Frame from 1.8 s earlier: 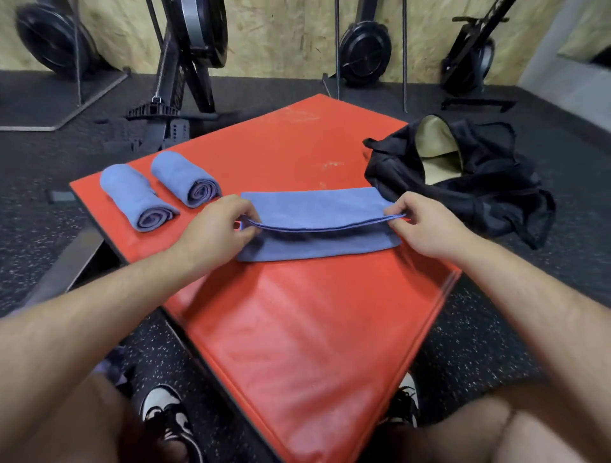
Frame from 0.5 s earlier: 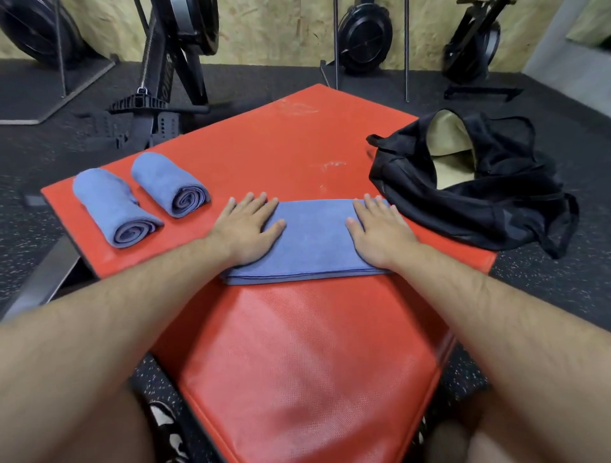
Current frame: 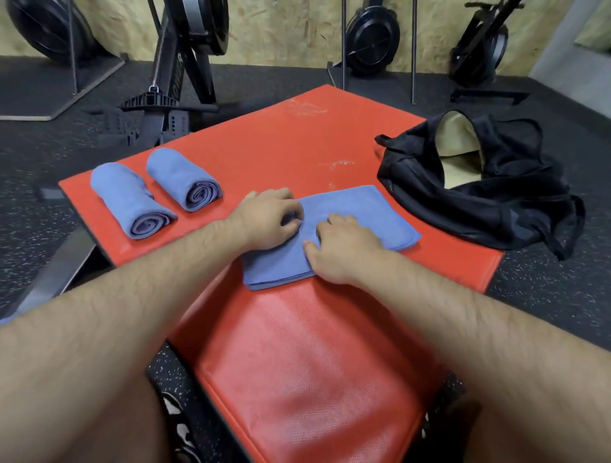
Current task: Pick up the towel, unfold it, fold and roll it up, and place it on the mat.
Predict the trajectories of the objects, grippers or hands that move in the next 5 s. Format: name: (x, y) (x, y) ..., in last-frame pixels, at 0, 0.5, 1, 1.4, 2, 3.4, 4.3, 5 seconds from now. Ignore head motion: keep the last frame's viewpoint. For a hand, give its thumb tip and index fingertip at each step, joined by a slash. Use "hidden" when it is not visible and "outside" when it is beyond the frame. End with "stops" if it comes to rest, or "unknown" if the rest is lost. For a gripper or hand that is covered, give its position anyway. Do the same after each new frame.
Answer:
blue towel: (325, 229) (314, 245) (317, 242) (314, 241) (312, 244) (315, 254) (314, 256) (321, 265)
left hand: (298, 221)/(301, 218) (308, 293)/(305, 280) (297, 292)/(299, 282) (294, 303)/(297, 276) (275, 272)/(281, 270) (279, 293)/(281, 280) (281, 260)/(283, 259) (301, 257)/(301, 242)
right hand: (309, 239)/(322, 233) (332, 285)/(333, 280) (328, 317)/(334, 284) (341, 284)/(338, 279) (353, 278)/(343, 271) (348, 307)/(341, 280) (351, 271)/(342, 263) (353, 261)/(344, 258)

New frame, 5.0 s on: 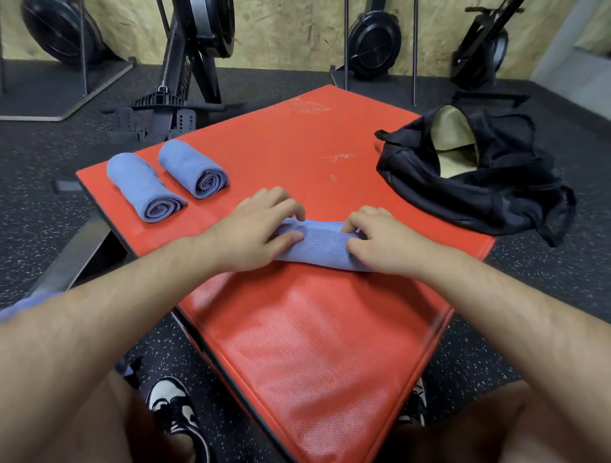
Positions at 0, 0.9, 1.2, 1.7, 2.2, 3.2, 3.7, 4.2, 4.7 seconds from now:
blue towel: (322, 244) (329, 234) (322, 226) (321, 182) (306, 184) (223, 129) (206, 148) (191, 157) (197, 159)
rolled blue towel: (144, 187) (144, 187) (144, 187) (144, 187) (144, 187) (144, 187) (160, 193) (156, 191) (150, 188)
rolled blue towel: (193, 169) (193, 169) (193, 169) (193, 169) (193, 169) (193, 169) (193, 169) (166, 167) (167, 167)
left hand: (303, 234)/(303, 222) (322, 233)/(329, 213) (321, 232)/(323, 205) (313, 206)/(316, 162) (297, 205)/(304, 161) (179, 156)/(189, 134) (161, 183)/(144, 167) (157, 181)/(139, 166) (148, 179)/(137, 166)
right hand: (352, 241)/(344, 239) (343, 233)/(334, 219) (325, 232)/(325, 205) (331, 204)/(330, 164) (324, 197)/(316, 162) (218, 142)/(229, 111) (198, 151)/(205, 132) (187, 158)/(190, 151) (185, 162)/(208, 149)

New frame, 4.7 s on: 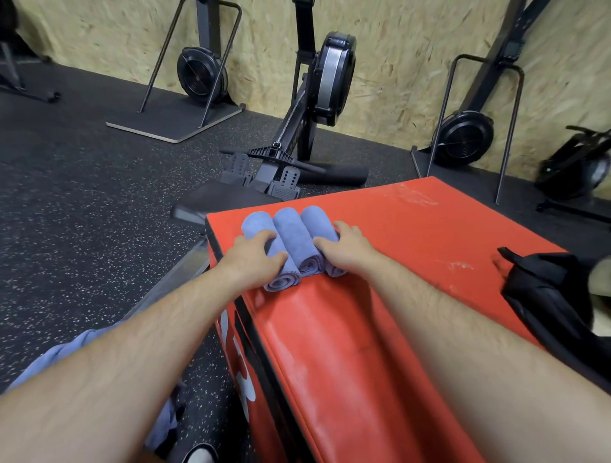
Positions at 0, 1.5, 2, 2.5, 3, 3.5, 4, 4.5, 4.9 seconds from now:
blue Yoga Fitness towel: hidden (46, 424) (75, 386) (67, 394) (68, 411) (40, 390) (255, 279) (443, 386) (424, 347)
left hand: (284, 252)/(273, 233) (32, 399)/(52, 382) (71, 342)/(56, 338) (65, 353)/(58, 344) (51, 349)/(43, 348) (22, 280)/(22, 285) (239, 190)/(242, 199) (479, 305)/(500, 290) (464, 243)/(473, 219)
right hand: (317, 240)/(334, 228) (43, 402)/(53, 408) (96, 331)/(106, 337) (85, 341)/(87, 346) (61, 365)/(69, 365) (58, 304)/(69, 302) (296, 201)/(286, 152) (514, 282)/(497, 280) (509, 277)/(497, 274)

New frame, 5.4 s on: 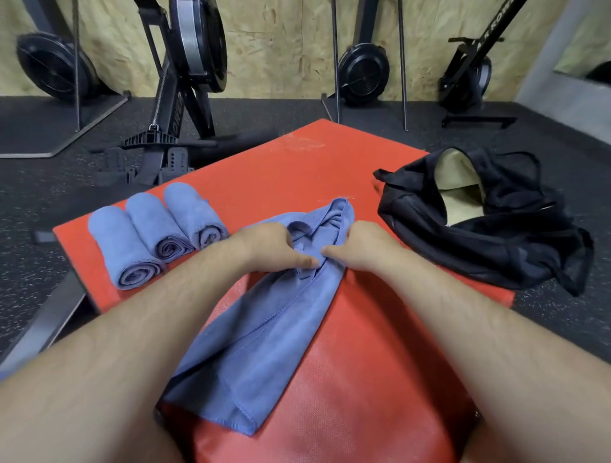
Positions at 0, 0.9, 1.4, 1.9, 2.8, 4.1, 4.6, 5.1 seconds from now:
blue Yoga Fitness towel: (272, 315) (274, 317) (279, 314) (305, 283) (361, 281) (315, 185) (318, 287) (311, 278)
left hand: (315, 262)/(280, 266) (301, 240)/(295, 238) (302, 248)/(300, 254) (227, 196)/(231, 196) (34, 71)/outside (197, 154)/(200, 154) (234, 332)/(240, 316) (289, 298)/(288, 283)
right hand: (330, 248)/(352, 251) (327, 253)/(341, 252) (357, 247)/(358, 255) (402, 217)/(381, 197) outside (439, 188)/(429, 183) (394, 344)/(395, 343) (319, 298)/(321, 270)

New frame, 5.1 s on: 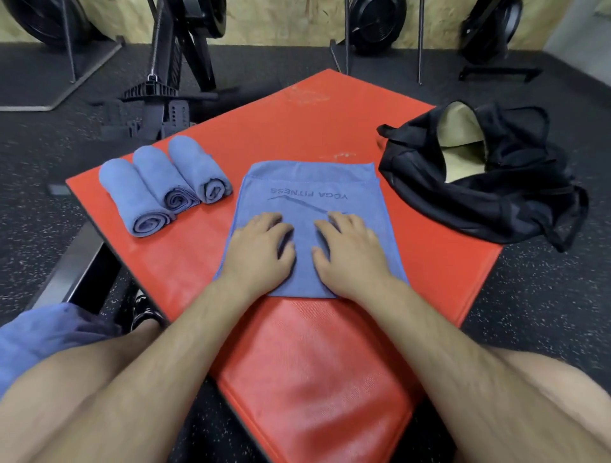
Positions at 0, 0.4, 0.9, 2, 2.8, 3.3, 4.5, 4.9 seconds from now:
blue Yoga Fitness towel: (309, 229) (308, 245) (314, 293) (315, 274) (314, 266) (313, 262) (360, 188) (325, 174)
left hand: (288, 246)/(287, 234) (302, 256)/(292, 252) (290, 233)/(284, 224) (258, 192)/(250, 194) (256, 187)/(252, 189) (253, 189)/(248, 188) outside (165, 26)/(148, 18)
right hand: (315, 247)/(319, 222) (307, 257)/(320, 244) (334, 237)/(337, 220) (381, 198)/(392, 211) (383, 199)/(385, 201) (399, 200)/(395, 199) outside (529, 57)/(516, 49)

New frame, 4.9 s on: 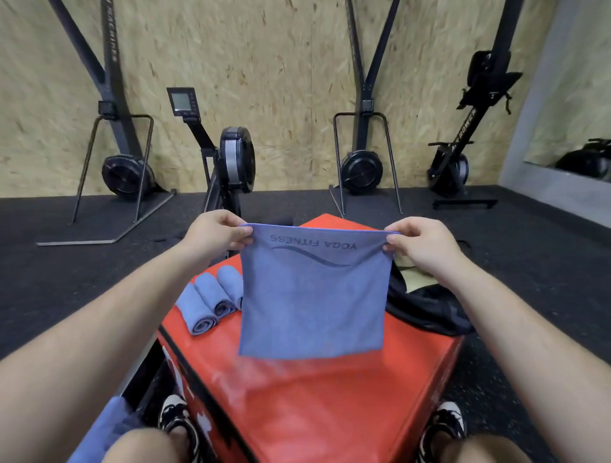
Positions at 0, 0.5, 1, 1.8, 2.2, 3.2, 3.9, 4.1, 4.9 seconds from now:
blue Yoga Fitness towel: (314, 289) (318, 333) (314, 382) (314, 361) (313, 358) (318, 354) (317, 360) stops
left hand: (249, 233)/(244, 233) (250, 351)/(247, 351) (245, 372)/(243, 375) (260, 330)/(256, 335) (304, 352)/(303, 339) (299, 342)/(300, 337) (304, 432)/(307, 406) (305, 423)/(307, 406) (290, 408)/(292, 399)
right hand: (394, 240)/(388, 237) (388, 357)/(381, 351) (394, 390)/(388, 384) (367, 332)/(370, 334) (323, 353)/(323, 334) (315, 367)/(330, 360) (325, 443)/(327, 419) (339, 426)/(335, 417) (347, 408)/(348, 406)

